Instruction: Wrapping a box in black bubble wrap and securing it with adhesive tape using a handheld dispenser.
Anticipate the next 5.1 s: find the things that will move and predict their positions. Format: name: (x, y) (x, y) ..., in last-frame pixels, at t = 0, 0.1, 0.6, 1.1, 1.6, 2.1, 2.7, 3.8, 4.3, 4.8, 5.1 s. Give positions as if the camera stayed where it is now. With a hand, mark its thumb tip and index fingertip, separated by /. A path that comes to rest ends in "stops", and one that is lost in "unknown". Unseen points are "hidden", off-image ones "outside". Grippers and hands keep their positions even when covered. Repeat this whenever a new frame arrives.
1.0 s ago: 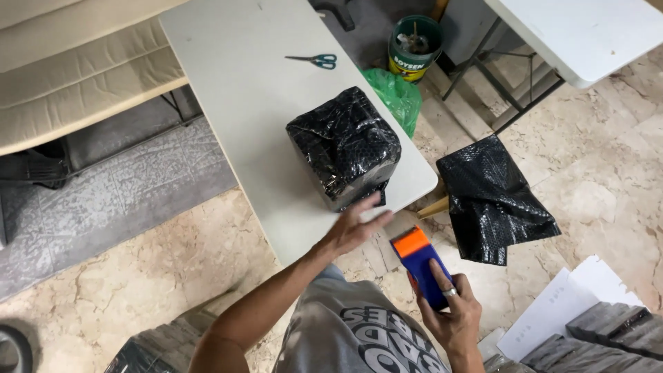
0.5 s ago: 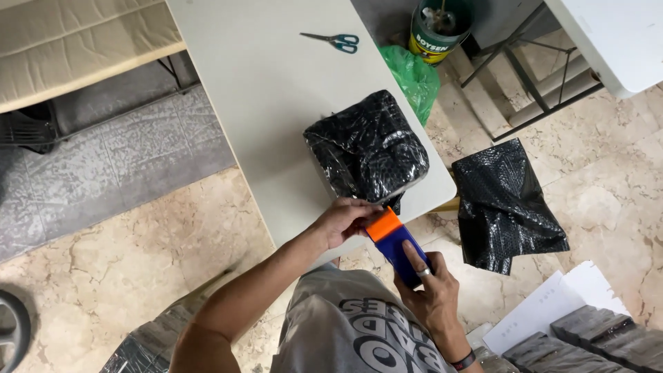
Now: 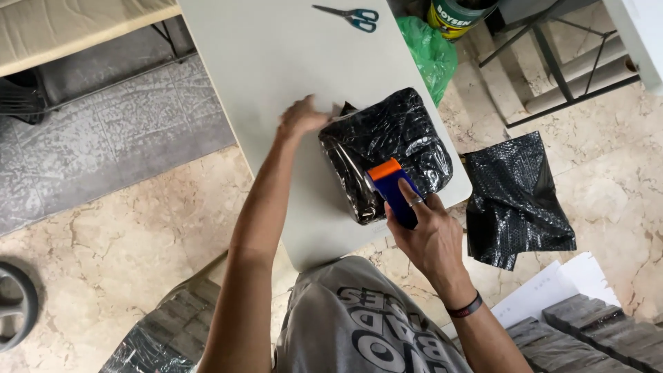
blue and orange tape dispenser: (394, 191) (394, 188) (429, 268) (424, 277) (459, 284) (441, 215) (431, 162) (468, 311) (474, 308) (446, 290) (436, 281)
left hand: (334, 118)/(315, 96) (325, 105)/(313, 86) (392, 142)/(390, 108) (405, 212)/(414, 172) (445, 259)/(436, 234) (417, 171)/(417, 173) (398, 96)/(387, 76) (436, 205)/(429, 168) (372, 190)/(368, 169) (364, 195)/(359, 166) (366, 242)/(359, 203)
right hand: (389, 211)/(397, 184) (389, 211)/(397, 185) (423, 292)/(430, 260) (407, 271)/(433, 281) (454, 309)/(478, 285) (439, 249)/(462, 215) (426, 186)/(436, 154) (469, 305)/(469, 296) (475, 311)/(478, 303) (445, 294)/(453, 282) (439, 283)/(449, 271)

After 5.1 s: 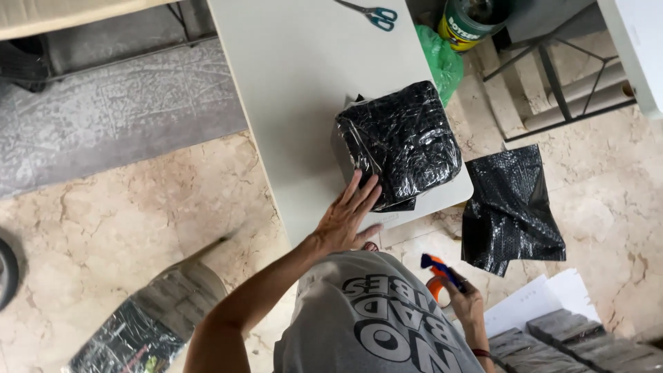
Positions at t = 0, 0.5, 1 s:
blue and orange tape dispenser: (440, 277) (473, 183) (471, 143)
box wrapped in black bubble wrap: (398, 145) (398, 145) (391, 160)
left hand: (382, 226)/(380, 186) (326, 191)/(329, 194) (352, 206)/(340, 193)
right hand: (444, 278)/(452, 268) (476, 187)/(485, 185) (470, 138)/(465, 128)

